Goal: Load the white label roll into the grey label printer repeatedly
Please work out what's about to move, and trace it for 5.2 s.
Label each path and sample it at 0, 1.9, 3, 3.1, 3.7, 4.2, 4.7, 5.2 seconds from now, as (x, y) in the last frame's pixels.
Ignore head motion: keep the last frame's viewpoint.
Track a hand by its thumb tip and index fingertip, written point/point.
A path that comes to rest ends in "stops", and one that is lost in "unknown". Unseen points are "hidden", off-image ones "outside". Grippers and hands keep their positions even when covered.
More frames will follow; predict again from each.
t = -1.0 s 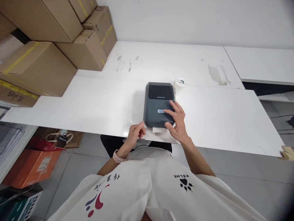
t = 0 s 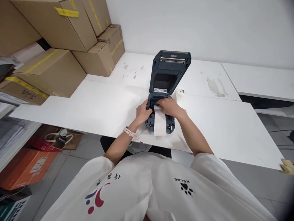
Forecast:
grey label printer: (161, 98) (160, 105) (161, 98) (161, 98) (160, 98) (161, 99) (163, 109) (161, 108)
large white label roll: (180, 94) (168, 95) (160, 106) stops
small white label roll: (158, 108) (185, 107) stops
left hand: (150, 109)/(151, 101) (149, 110)/(150, 99) (149, 110)/(150, 99) (149, 110)/(150, 99) (154, 120)/(148, 110) (149, 118)/(146, 111) (160, 102)/(153, 90) (169, 103)/(167, 92)
right hand: (161, 105)/(157, 105) (164, 106)/(161, 95) (154, 127)/(152, 119) (154, 127)/(152, 119) (166, 111)/(163, 108) (200, 61)/(179, 62) (169, 109)/(163, 108) (160, 110)/(159, 97)

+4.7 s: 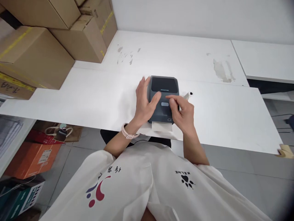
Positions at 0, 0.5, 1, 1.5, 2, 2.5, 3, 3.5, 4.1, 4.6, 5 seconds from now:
grey label printer: (164, 99) (162, 98) (161, 100) (161, 100) (162, 100) (164, 99) (161, 86) (161, 84) (161, 87) (161, 87) (160, 84)
large white label roll: (160, 96) (160, 96) (160, 96) (160, 96) (160, 96) (160, 96) (160, 96) (157, 95) (187, 80) (182, 85) (182, 85)
small white label roll: (189, 95) (189, 95) (189, 95) (189, 95) (189, 95) (189, 95) (189, 95) (189, 95) (189, 95) (188, 97) (164, 95)
left hand: (161, 92)/(152, 77) (171, 92)/(169, 79) (149, 122)/(152, 130) (155, 127)/(153, 139) (144, 115)/(145, 103) (139, 109)/(146, 98) (149, 100)/(147, 92) stops
right hand: (171, 99)/(164, 99) (160, 101)/(159, 85) (168, 102)/(170, 87) (165, 106)/(169, 89) (178, 112)/(180, 100) (181, 111)/(184, 94) (194, 40)/(219, 6) (157, 103)/(152, 86) (180, 85)/(187, 67) (188, 102)/(186, 94) (167, 99)/(161, 91)

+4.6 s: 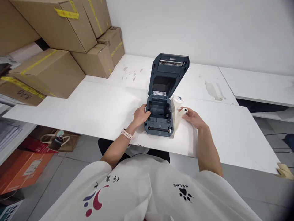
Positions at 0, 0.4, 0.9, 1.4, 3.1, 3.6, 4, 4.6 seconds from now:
grey label printer: (160, 101) (159, 99) (159, 101) (159, 102) (160, 102) (160, 113) stops
small white label roll: (184, 112) (162, 109) (155, 112) (156, 113) stops
left hand: (148, 113)/(148, 105) (148, 113)/(148, 105) (151, 112)/(148, 105) (152, 112)/(150, 105) (151, 120)/(143, 110) (155, 117)/(149, 106) (144, 123)/(144, 120) (155, 136)/(152, 146)
right hand: (184, 116)/(183, 109) (164, 112)/(160, 105) (159, 120)/(154, 118) (158, 126)/(154, 125) (200, 74)/(178, 64) (166, 120)/(162, 111) (166, 121)/(163, 114) (164, 123)/(160, 121)

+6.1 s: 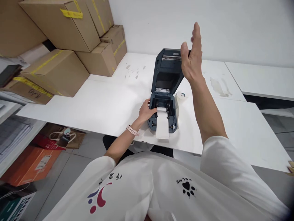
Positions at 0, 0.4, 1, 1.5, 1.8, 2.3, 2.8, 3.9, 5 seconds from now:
large white label roll: (181, 98) (181, 98) (181, 98) (181, 98) (181, 98) (194, 96) (161, 103) (160, 108) (163, 107)
small white label roll: (161, 110) (174, 111) (197, 111) (191, 112) stops
left hand: (156, 109)/(152, 100) (153, 110)/(152, 100) (152, 110)/(153, 100) (152, 109)/(152, 100) (152, 110)/(152, 100) (152, 109)/(152, 100) (151, 109)/(152, 100) (151, 109)/(152, 100) (160, 123)/(150, 110)

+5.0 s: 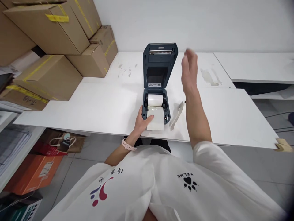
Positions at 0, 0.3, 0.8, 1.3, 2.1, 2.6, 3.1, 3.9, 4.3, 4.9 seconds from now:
grey label printer: (155, 92) (156, 92) (156, 103) (157, 102) (156, 103) (156, 104) (155, 94) (155, 90) (155, 92) (156, 92)
large white label roll: (155, 100) (155, 100) (155, 100) (155, 100) (155, 100) (155, 100) (155, 100) (154, 99) (178, 88) (177, 88)
left hand: (154, 115)/(143, 105) (153, 115)/(144, 105) (152, 107)/(144, 98) (148, 113)/(142, 105) (146, 123)/(148, 131) (142, 118)/(142, 109) (141, 100)/(141, 93) (146, 104)/(145, 99) stops
right hand: (184, 59)/(183, 52) (186, 43)/(168, 47) (165, 108)/(158, 102) (166, 109)/(158, 104) (160, 112)/(157, 110) (170, 117)/(172, 107) (174, 85)/(180, 67) (151, 106)/(149, 94) (173, 94)/(172, 77) (182, 92)/(186, 83)

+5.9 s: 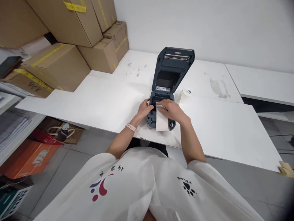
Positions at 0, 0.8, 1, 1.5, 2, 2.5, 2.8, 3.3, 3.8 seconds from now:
grey label printer: (162, 96) (163, 97) (162, 98) (164, 98) (164, 108) (164, 108) (163, 108) (163, 108) (163, 98)
left hand: (152, 107)/(151, 100) (159, 106)/(151, 97) (160, 117)/(150, 103) (157, 122)/(147, 108) (157, 114)/(151, 107) (152, 125)/(150, 127) (162, 132)/(155, 138) (158, 130)/(157, 141) (157, 105)/(152, 98)
right hand: (160, 110)/(156, 106) (162, 129)/(156, 122) (169, 129)/(163, 122) (208, 61)/(186, 60) (171, 114)/(166, 108) (171, 116)/(167, 112) (172, 117)/(165, 114) (166, 123)/(167, 113) (192, 65)/(201, 45)

